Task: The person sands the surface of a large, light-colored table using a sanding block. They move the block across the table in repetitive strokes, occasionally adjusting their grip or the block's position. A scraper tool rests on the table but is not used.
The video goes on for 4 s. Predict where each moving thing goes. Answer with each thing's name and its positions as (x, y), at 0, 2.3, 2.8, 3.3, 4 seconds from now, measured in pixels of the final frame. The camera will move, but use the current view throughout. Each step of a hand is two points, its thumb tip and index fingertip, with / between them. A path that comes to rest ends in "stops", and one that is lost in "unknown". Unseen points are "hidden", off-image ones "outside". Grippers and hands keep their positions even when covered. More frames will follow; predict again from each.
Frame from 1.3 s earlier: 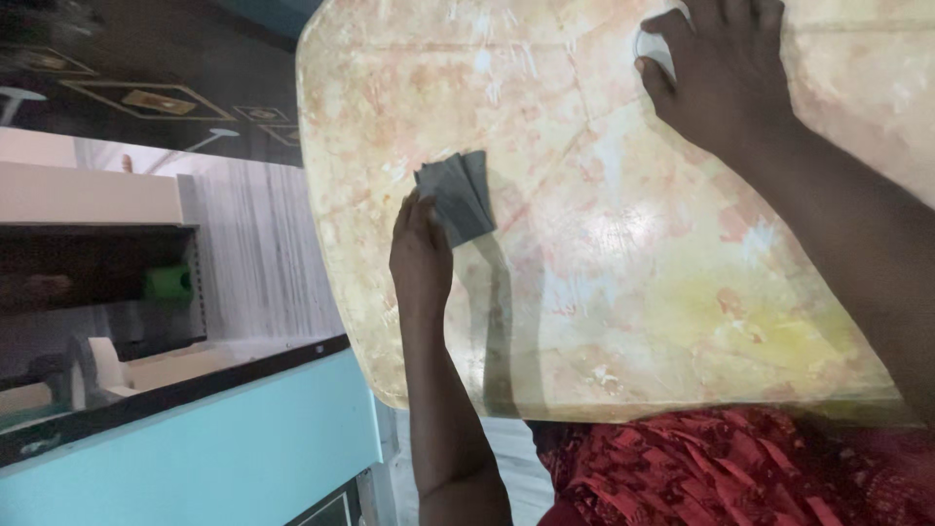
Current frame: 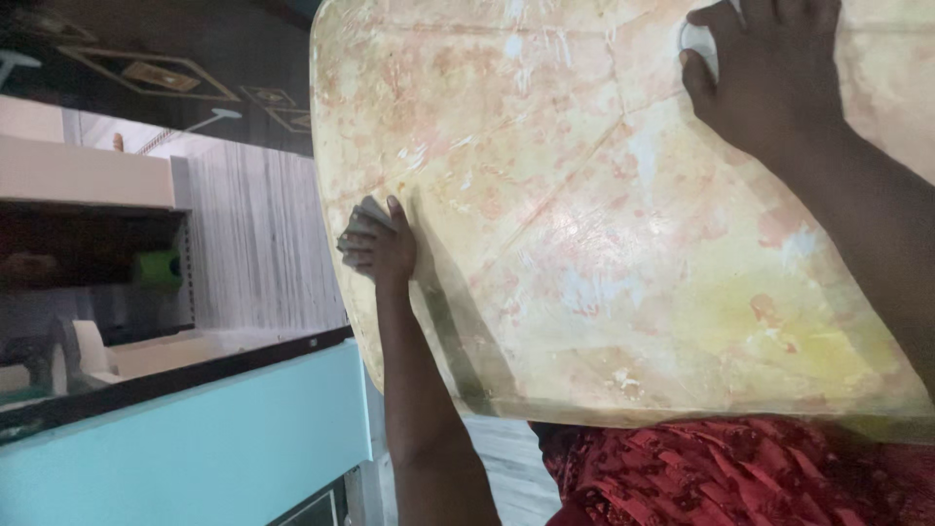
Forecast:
dark gray sandpaper sheet: (368, 234) (399, 190) (671, 186) (436, 270) (537, 287)
left hand: (402, 202)/(357, 209) (442, 151)/(383, 168) (767, 243)/(693, 144) (480, 278)/(424, 252) (618, 308)/(533, 256)
right hand: (710, 69)/(719, 41) (712, 44)/(738, 6) (726, 36)/(728, 30) (723, 37)/(726, 37) (709, 31)/(718, 21)

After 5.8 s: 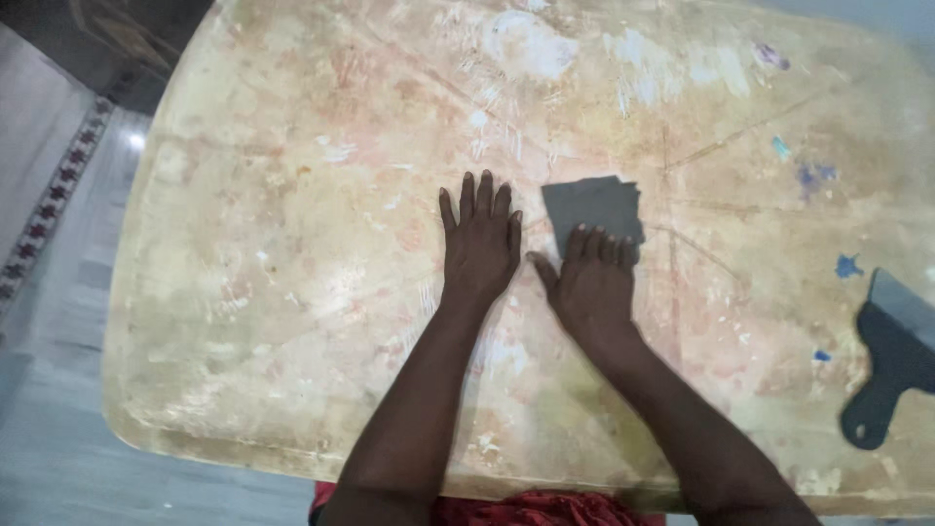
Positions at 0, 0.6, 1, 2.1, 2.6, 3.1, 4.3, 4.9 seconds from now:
dark gray sandpaper sheet: (593, 216) (717, 190) (549, 205) (553, 187) (498, 205) (482, 223) (516, 203) (550, 189)
left hand: (518, 218)/(503, 187) (519, 213)/(506, 181) (508, 216)/(499, 180) (497, 216)/(496, 176) (531, 208)/(522, 173) (497, 190)/(472, 198) (555, 228)/(537, 212) (491, 181)/(476, 177)
right hand: (538, 260)/(584, 228) (661, 189)/(708, 195) (561, 235)/(556, 218) (581, 229)/(572, 204) (589, 223)/(580, 196) (604, 199)/(606, 177) (569, 235)/(576, 220) (639, 195)/(653, 192)

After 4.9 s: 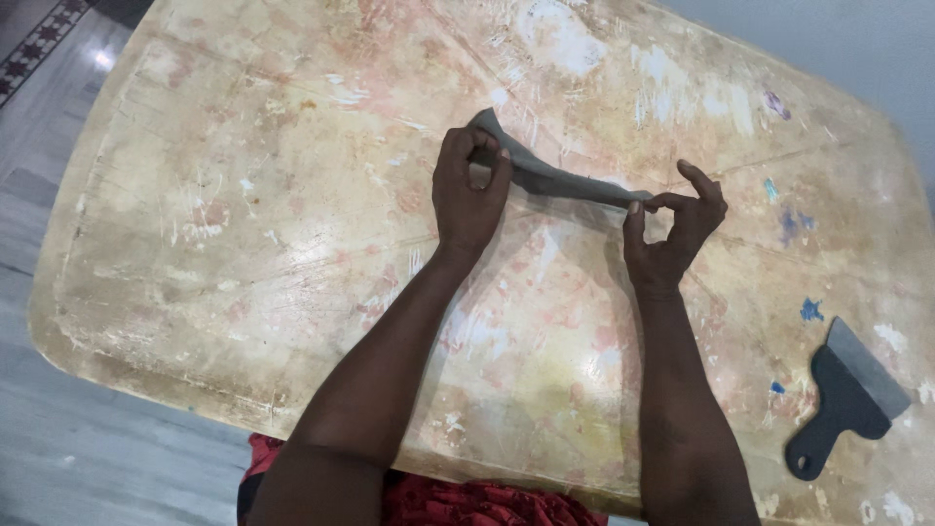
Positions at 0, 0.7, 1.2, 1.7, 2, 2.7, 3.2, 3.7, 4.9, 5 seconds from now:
dark gray sandpaper sheet: (558, 178) (586, 182) (612, 218) (599, 210) (625, 197) (592, 216) (685, 206) (595, 192) (601, 202) (597, 205)
left hand: (505, 155)/(492, 147) (538, 180)/(528, 131) (542, 208)/(535, 205) (534, 191)/(542, 176) (543, 190)/(547, 171) (517, 194)/(521, 193) (509, 193)/(513, 193) (505, 193)/(512, 177) (505, 187)/(510, 165) (511, 181)/(508, 164)
right hand: (636, 206)/(651, 205) (652, 194)/(671, 182) (681, 235)/(669, 205) (686, 208)/(694, 209) (700, 198)/(708, 186) (687, 218)/(680, 202) (653, 203)/(686, 187) (582, 220)/(583, 186) (605, 213)/(598, 201) (640, 206)/(649, 187)

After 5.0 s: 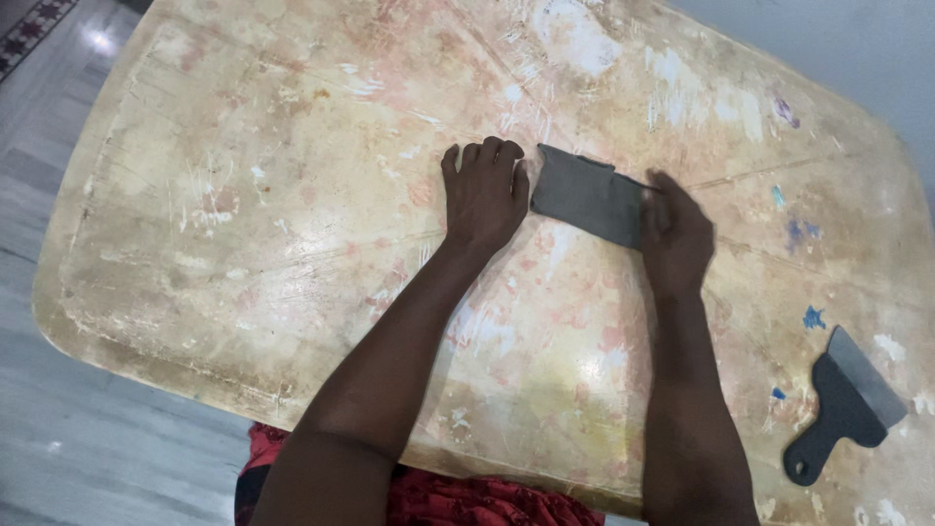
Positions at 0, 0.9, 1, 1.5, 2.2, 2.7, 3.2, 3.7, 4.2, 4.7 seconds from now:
dark gray sandpaper sheet: (605, 200) (618, 213) (618, 219) (563, 204) (679, 301) (625, 290) (682, 207) (564, 234) (581, 249) (704, 227)
left hand: (521, 173)/(519, 155) (536, 196)/(537, 189) (528, 190)/(533, 176) (511, 191)/(523, 158) (519, 194)/(530, 162) (519, 191)/(530, 159) (526, 181)/(532, 145) (527, 162)/(516, 126) (540, 174)/(537, 153) (540, 186)/(545, 173)
right hand: (650, 203)/(658, 184) (685, 208)/(712, 197) (683, 204)/(713, 191) (590, 173)/(595, 152) (633, 283)/(673, 260) (584, 314)/(609, 267) (640, 172)/(689, 166) (507, 277)/(525, 223) (592, 249)/(617, 199) (725, 232)/(742, 230)

